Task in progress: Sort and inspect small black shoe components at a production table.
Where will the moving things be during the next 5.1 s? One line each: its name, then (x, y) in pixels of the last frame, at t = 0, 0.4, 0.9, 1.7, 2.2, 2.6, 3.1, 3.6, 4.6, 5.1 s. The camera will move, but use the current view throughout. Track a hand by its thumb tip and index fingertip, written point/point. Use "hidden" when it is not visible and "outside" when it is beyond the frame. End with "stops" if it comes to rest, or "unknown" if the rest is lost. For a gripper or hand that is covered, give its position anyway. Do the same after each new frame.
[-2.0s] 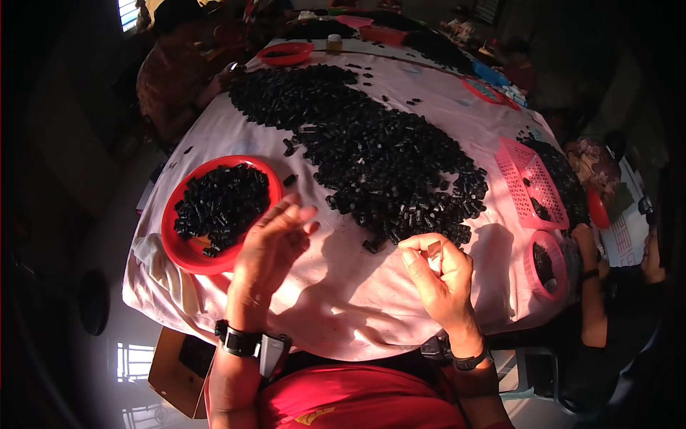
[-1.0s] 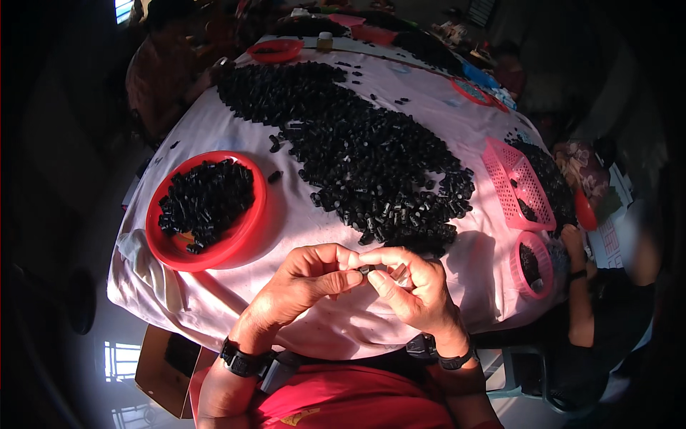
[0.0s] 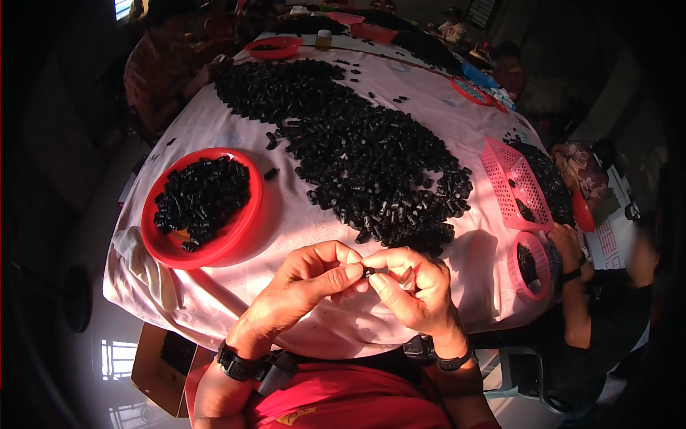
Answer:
small blade with white handle: (409, 282) (413, 278) (398, 283) (379, 278) (379, 278) (374, 282) (380, 277) (380, 277) (399, 289) (412, 286)
right hand: (376, 277)/(371, 261) (384, 278)/(372, 264) (351, 300)/(381, 280) (346, 295)/(371, 264) (346, 293)/(373, 268) (345, 295)/(371, 268) (348, 294)/(377, 271) (349, 293)/(376, 267) (369, 293)/(373, 270) (372, 282)/(380, 268)

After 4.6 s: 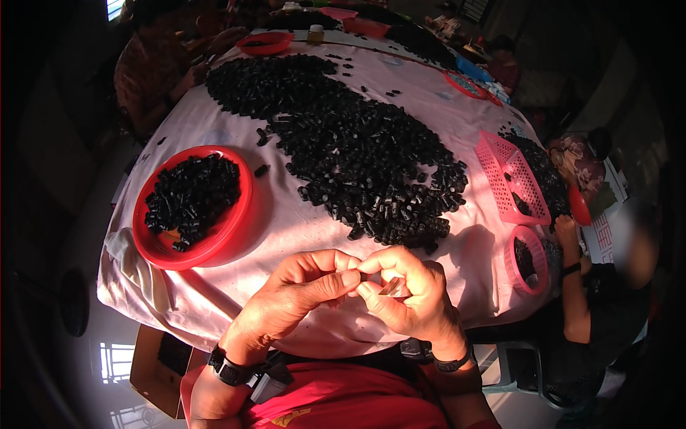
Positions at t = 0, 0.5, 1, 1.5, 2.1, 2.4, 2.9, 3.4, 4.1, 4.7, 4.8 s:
small blade with white handle: (393, 286) (407, 284) (390, 298) (398, 298) (377, 276) (372, 279) (368, 280) (389, 242) (389, 238) (392, 276) (388, 280)
small black plastic component: (363, 276) (361, 269) (352, 268) (352, 264) (355, 276) (355, 275) (352, 274) hidden hidden hidden hidden
small black plastic component: hidden hidden hidden hidden hidden hidden hidden hidden (367, 237) (363, 268) (362, 272)
left hand: (354, 276)/(367, 273) (342, 269)/(356, 257) (339, 260)/(360, 252) (338, 261)/(361, 247) (346, 270)/(371, 259) (347, 271)/(371, 261) (342, 270)/(365, 260) (205, 189)/(231, 183) (317, 239)/(331, 236) (341, 254)/(351, 261) (341, 259)/(354, 265)
right hand: (363, 291)/(366, 267) (365, 280)/(374, 266) (348, 284)/(362, 255) (347, 286)/(377, 286) (336, 299)/(367, 273) (335, 300)/(366, 275) (335, 298)/(365, 277) (380, 244)/(389, 238) (386, 244)/(398, 241) (370, 278)/(373, 263) (369, 280)/(372, 265)

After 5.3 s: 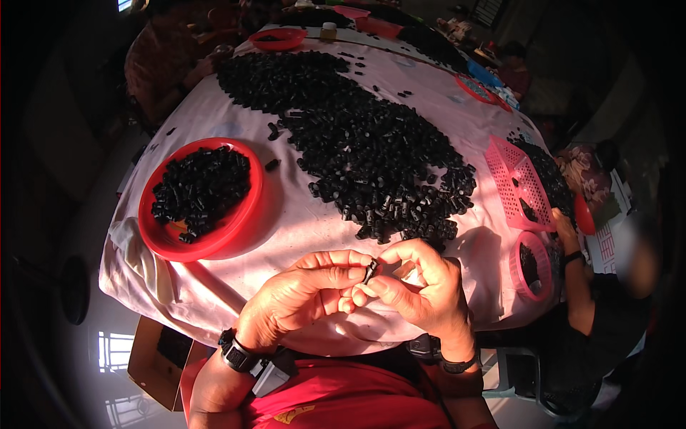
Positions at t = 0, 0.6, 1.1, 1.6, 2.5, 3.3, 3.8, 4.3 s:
small blade with white handle: (408, 275) (389, 272) (387, 272) (387, 273) (407, 286) (400, 290) (389, 277) (406, 281)
right hand: (376, 279)/(383, 261) (353, 296)/(389, 273) (352, 294)/(392, 275) (354, 296)/(391, 276) (374, 285)/(381, 266) (365, 284)/(381, 279) (350, 298)/(390, 281) (367, 286)/(389, 267)

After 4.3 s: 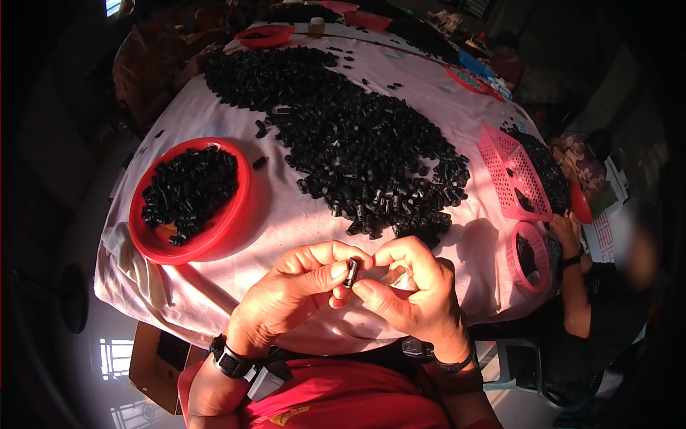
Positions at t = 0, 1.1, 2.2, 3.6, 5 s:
small blade with white handle: (397, 278) (395, 271) (413, 251) (407, 273) (374, 273)
left hand: (343, 267)/(367, 264) (341, 264)/(359, 260) (354, 234)/(353, 222) (342, 266)/(360, 270) (346, 266)/(364, 263)
right hand: (356, 285)/(379, 264) (367, 274)/(366, 257) (385, 245)/(384, 239) (371, 276)/(360, 258) (341, 298)/(365, 256)

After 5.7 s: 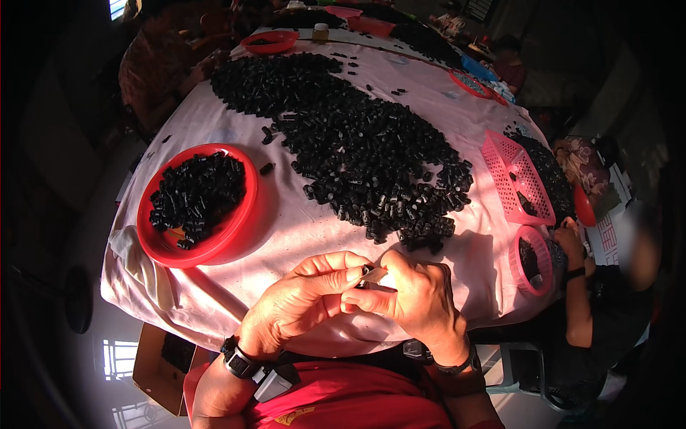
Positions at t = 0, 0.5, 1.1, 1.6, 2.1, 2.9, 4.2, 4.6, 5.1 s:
small blade with white handle: (377, 276) (381, 279) (405, 285) (410, 280) (382, 275) (382, 273) (402, 283) stops
left hand: (353, 269)/(369, 264) (350, 268)/(369, 267) (346, 258)/(364, 261) (352, 271)/(368, 263) (354, 271)/(371, 265) (354, 272)/(369, 265) (350, 272)/(369, 267) (363, 279)/(376, 276) (361, 287)/(373, 279)
right hand: (351, 292)/(366, 256) (350, 296)/(380, 281) (366, 285)/(376, 266) (373, 281)/(374, 255) (346, 302)/(384, 277) (351, 292)/(376, 262) (371, 283)/(372, 264) (377, 285)/(371, 264) (378, 287)/(370, 269)

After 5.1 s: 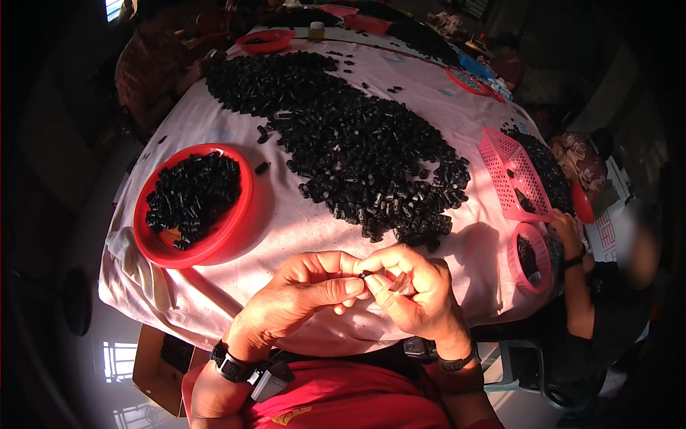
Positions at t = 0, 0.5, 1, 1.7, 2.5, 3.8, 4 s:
small blade with white handle: (401, 283) (419, 258) (422, 244) (418, 250) (393, 266) (410, 268) (402, 272)
small black plastic component: (366, 275) (317, 229) hidden hidden hidden hidden hidden
left hand: (358, 286)/(369, 278) (302, 238)/(318, 226) (344, 223)/(351, 213) (352, 252)/(364, 236) (348, 255)/(359, 267) (346, 265)/(363, 271) (340, 265)/(357, 264)
right hand: (375, 286)/(367, 267) (389, 253)/(386, 242) (401, 234)/(397, 231) (395, 240)/(394, 230) (363, 267)/(355, 250) (373, 269)/(368, 256) (362, 282)/(378, 265)

